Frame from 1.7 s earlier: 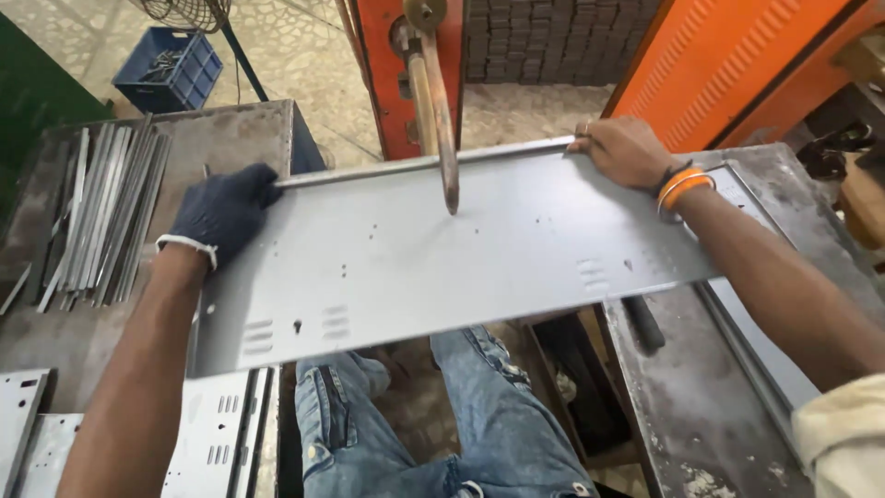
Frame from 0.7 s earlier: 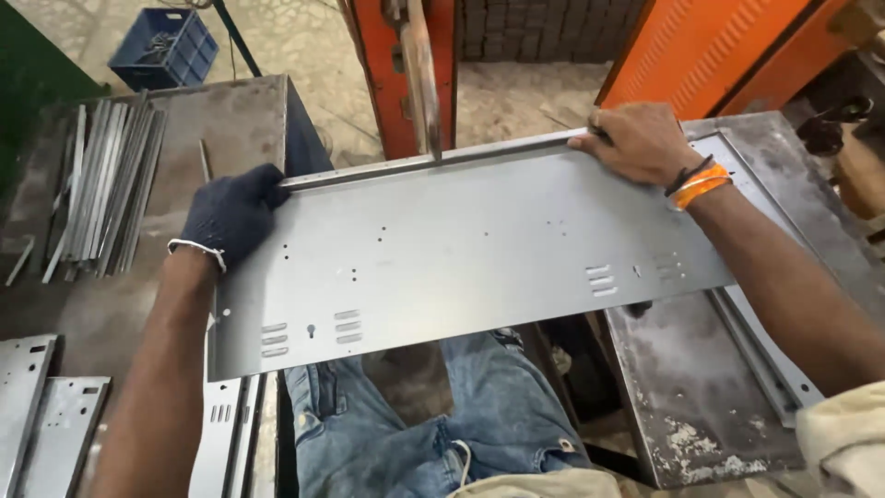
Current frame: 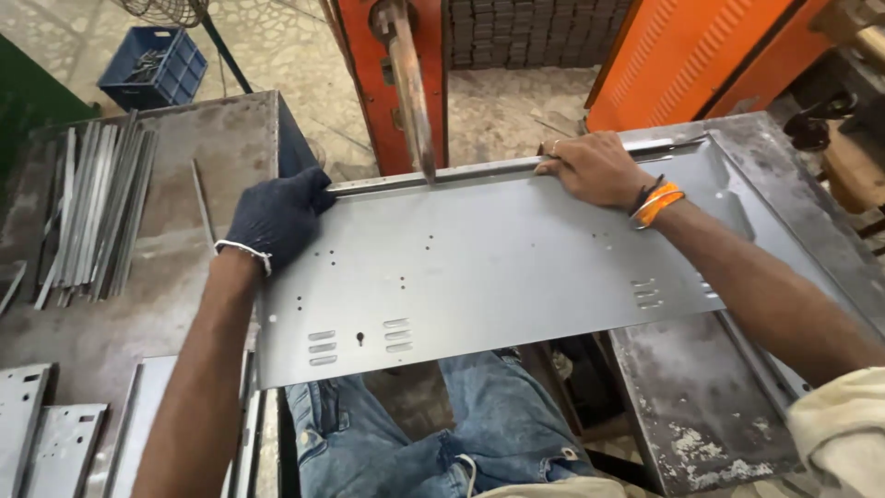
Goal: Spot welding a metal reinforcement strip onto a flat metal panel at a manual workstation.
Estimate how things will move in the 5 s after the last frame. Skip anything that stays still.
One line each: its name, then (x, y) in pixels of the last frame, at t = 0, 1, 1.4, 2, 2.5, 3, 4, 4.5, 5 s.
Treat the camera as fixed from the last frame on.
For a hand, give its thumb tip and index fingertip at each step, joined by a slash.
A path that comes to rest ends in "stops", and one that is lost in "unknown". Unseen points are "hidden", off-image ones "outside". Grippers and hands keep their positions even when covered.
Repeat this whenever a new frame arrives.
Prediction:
grey slotted metal panel: (512, 263) (555, 248) (597, 257) (487, 256) (390, 270) (366, 289) (373, 306) (292, 339) (276, 345)
long metal spacer bar: (484, 172) (540, 164) (568, 172) (471, 162) (392, 173) (394, 179) (392, 199) (319, 216) (297, 229)
left hand: (321, 199)/(323, 191) (376, 166)/(366, 171) (407, 157)/(413, 167) (297, 196)/(282, 193) (281, 194)/(257, 161) (387, 186)/(360, 193) (384, 201)/(357, 209) (311, 227)/(291, 229) (299, 233)/(277, 234)
right hand: (540, 166)/(551, 164) (595, 159)/(623, 161) (630, 168)/(665, 170) (548, 157)/(558, 143) (530, 150)/(546, 153) (529, 152)/(522, 146) (534, 172)/(523, 165) (477, 186)/(472, 181) (473, 181)/(476, 184)

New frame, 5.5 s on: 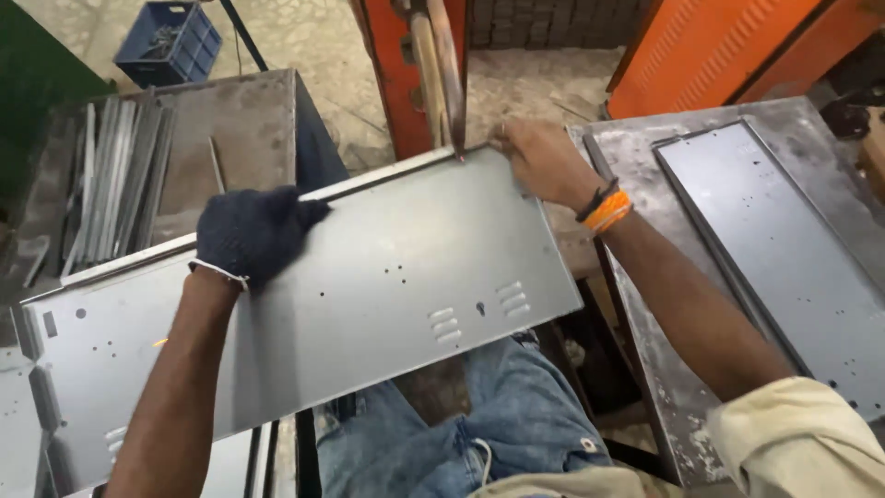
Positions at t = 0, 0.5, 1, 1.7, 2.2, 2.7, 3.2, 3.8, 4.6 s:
grey slotted metal panel: (311, 315) (392, 362) (424, 366) (414, 367) (379, 358) (344, 377) (205, 449) outside hidden
long metal spacer bar: (304, 202) (391, 266) (421, 272) (404, 289) (598, 267) (578, 293) (500, 299) (420, 308) (741, 297)
left hand: (324, 214)/(303, 218) (397, 277)/(362, 278) (414, 302)/(382, 292) (391, 302)/(384, 283) (371, 302)/(363, 278) (366, 287)/(354, 292) (192, 358)/(189, 366) (221, 364)/(217, 351) (608, 299)/(612, 298)
right hand: (504, 147)/(500, 146) (513, 259)/(509, 223) (516, 255)/(515, 236) (397, 299)/(395, 285) (623, 273)/(611, 266) (604, 307)/(603, 294) (503, 305)/(503, 294) (438, 313)/(440, 302) (728, 279)/(726, 273)

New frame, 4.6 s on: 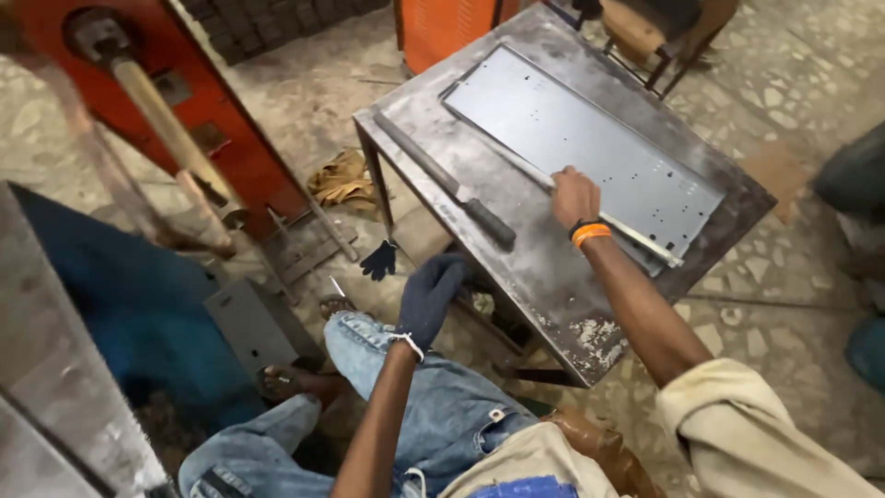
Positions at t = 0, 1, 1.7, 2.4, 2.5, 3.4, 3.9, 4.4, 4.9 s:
grey slotted metal panel: (581, 152) (482, 174) (338, 183) (235, 274) (227, 276) (267, 235) (293, 211) (307, 210) (302, 222)
long metal spacer bar: (574, 198) (451, 168) (429, 67) (337, 121) (358, 116) (196, 154) (215, 136) (233, 135) (237, 144)
thin metal reinforcement strip: hidden hidden hidden hidden hidden hidden hidden (22, 378) (24, 429)
left hand: (458, 269)/(464, 264) (534, 249)/(504, 235) (315, 293)/(292, 242) (174, 369)/(171, 335) (122, 363)/(70, 339) outside outside (118, 447)/(108, 455) (96, 476)/(102, 479)
right hand: (558, 188)/(554, 184) (480, 192)/(482, 185) (415, 168)/(420, 157) (380, 129)/(387, 150) (377, 111)/(380, 106) (209, 139)/(223, 125) (239, 128)/(243, 126) (255, 131)/(260, 120) (252, 137)/(254, 126)

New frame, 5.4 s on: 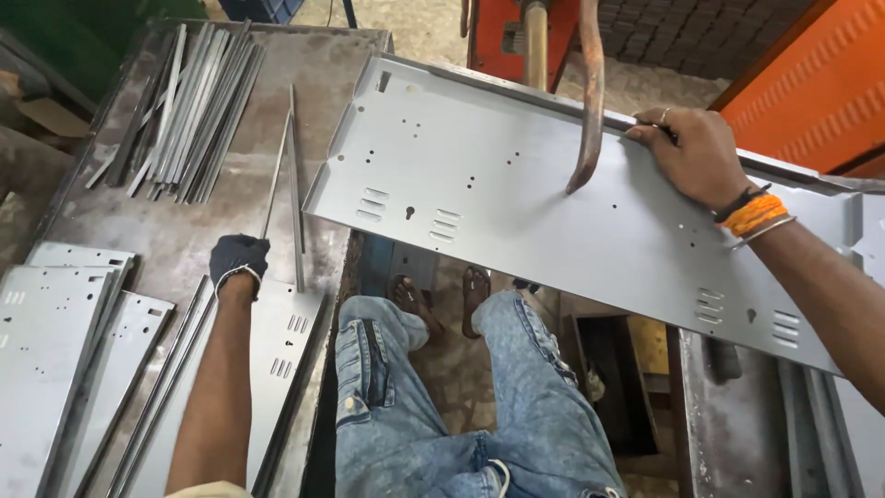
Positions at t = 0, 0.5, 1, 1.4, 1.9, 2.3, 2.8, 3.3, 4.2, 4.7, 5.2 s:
grey slotted metal panel: (581, 214) (573, 205) (558, 210) (563, 209) (567, 207) (563, 205) (560, 210) (566, 219) (559, 264) (558, 292) (576, 281)
long metal spacer bar: (608, 122) (614, 119) (595, 120) (600, 114) (595, 119) (587, 118) (595, 120) (602, 122) (574, 160) (577, 187) (598, 175)
thin metal reinforcement strip: (275, 180) (269, 127) (347, 174) (533, 133) (571, 129) (564, 126) (571, 127) (592, 129) (573, 164) (576, 192) (596, 179)
left hand: (268, 242)/(260, 247) (214, 267)/(224, 258) (186, 184)/(190, 177) (432, 137)/(419, 132) (397, 91)/(401, 77) (393, 95)/(404, 69) (411, 108)/(415, 89) (406, 113)/(411, 108) (389, 152)/(390, 145) (386, 179)/(383, 171) (409, 168)/(408, 155)
right hand: (635, 130)/(638, 122) (647, 121)/(643, 117) (610, 118)/(613, 112) (605, 116)/(605, 118) (620, 126)/(614, 111) (623, 123)/(614, 109) (625, 122)/(615, 107) (691, 130)/(687, 116) (721, 176)/(734, 175) (723, 194)/(742, 192) (670, 189)/(691, 189)

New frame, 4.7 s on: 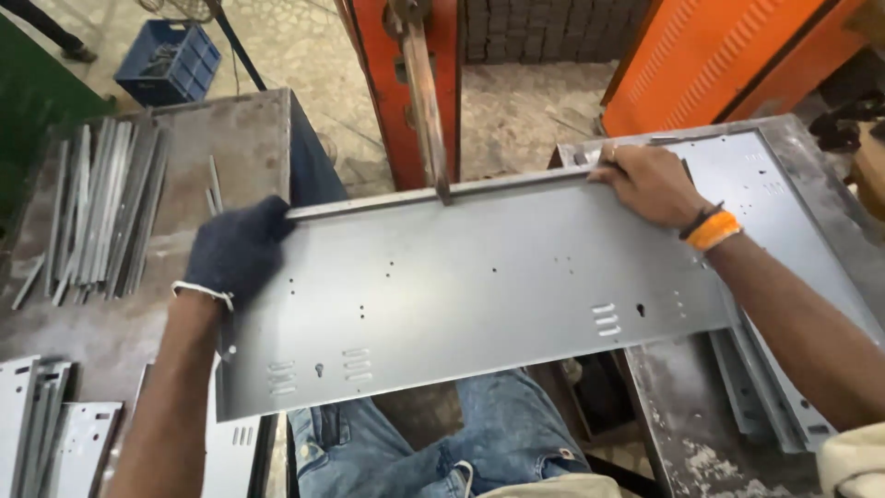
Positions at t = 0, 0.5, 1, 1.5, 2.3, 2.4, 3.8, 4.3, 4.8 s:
grey slotted metal panel: (470, 290) (485, 276) (538, 269) (553, 274) (622, 278) (623, 272) (462, 280) (377, 299) (388, 312)
long metal spacer bar: (463, 191) (478, 176) (531, 175) (547, 183) (609, 186) (610, 180) (455, 185) (396, 198) (419, 201)
thin metal reinforcement strip: (463, 195) (478, 180) (524, 179) (540, 187) (603, 190) (603, 184) (455, 190) (395, 202) (426, 205)
left hand: (283, 221)/(280, 214) (303, 207)/(301, 194) (354, 202)/(356, 195) (371, 196)/(371, 187) (417, 159)/(429, 193) (419, 136)/(432, 172) (292, 211)/(272, 225) (380, 211)/(367, 187) (430, 211)/(404, 213)
right hand: (592, 169)/(609, 164) (545, 175)/(567, 170) (546, 177)/(561, 173) (562, 184)/(571, 175) (626, 183)/(641, 174) (626, 171)/(656, 179) (568, 180)/(584, 164) (487, 184)/(509, 185) (487, 195)/(507, 192)

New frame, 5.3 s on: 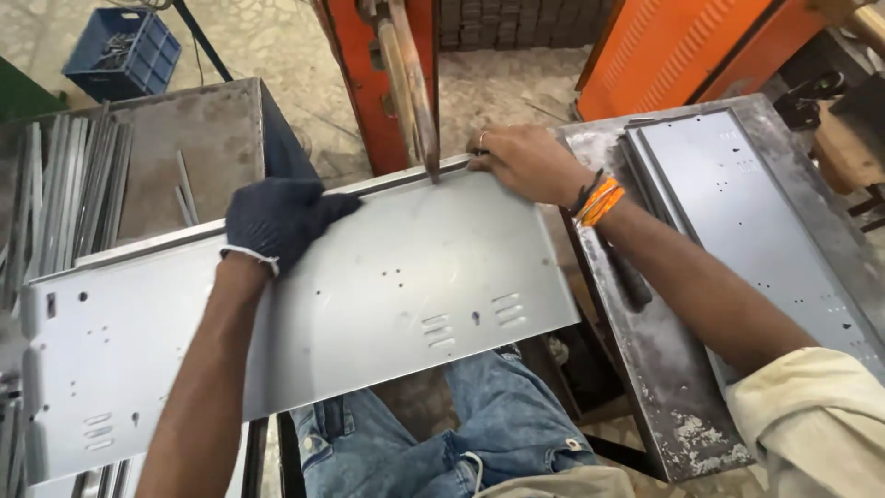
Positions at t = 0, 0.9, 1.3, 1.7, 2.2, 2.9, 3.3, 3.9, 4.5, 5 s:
grey slotted metal panel: (311, 315) (270, 336) (278, 346) (307, 338) (331, 382) (349, 404) (350, 403) (349, 400) (273, 430) outside
long metal spacer bar: (339, 196) (306, 212) (300, 230) (307, 222) (366, 284) (386, 310) (397, 315) (379, 330) (570, 287) (489, 325)
thin metal reinforcement strip: (353, 198) (320, 213) (314, 230) (318, 221) hidden hidden hidden hidden hidden hidden
left hand: (359, 202)/(321, 213) (320, 222)/(290, 223) (324, 237)/(292, 241) (325, 231)/(288, 245) (382, 300)/(342, 310) (393, 335)/(361, 318) (391, 336)/(356, 324) (365, 343)/(357, 331) (254, 357)/(245, 364) outside
right hand: (472, 164)/(481, 154) (482, 173)/(471, 171) (489, 186)/(485, 184) (477, 148)/(463, 141) (498, 253)/(494, 231) (475, 298)/(467, 262) (480, 297)/(469, 279) (377, 351)/(366, 327) (570, 297)/(574, 282) (495, 334)/(509, 329)

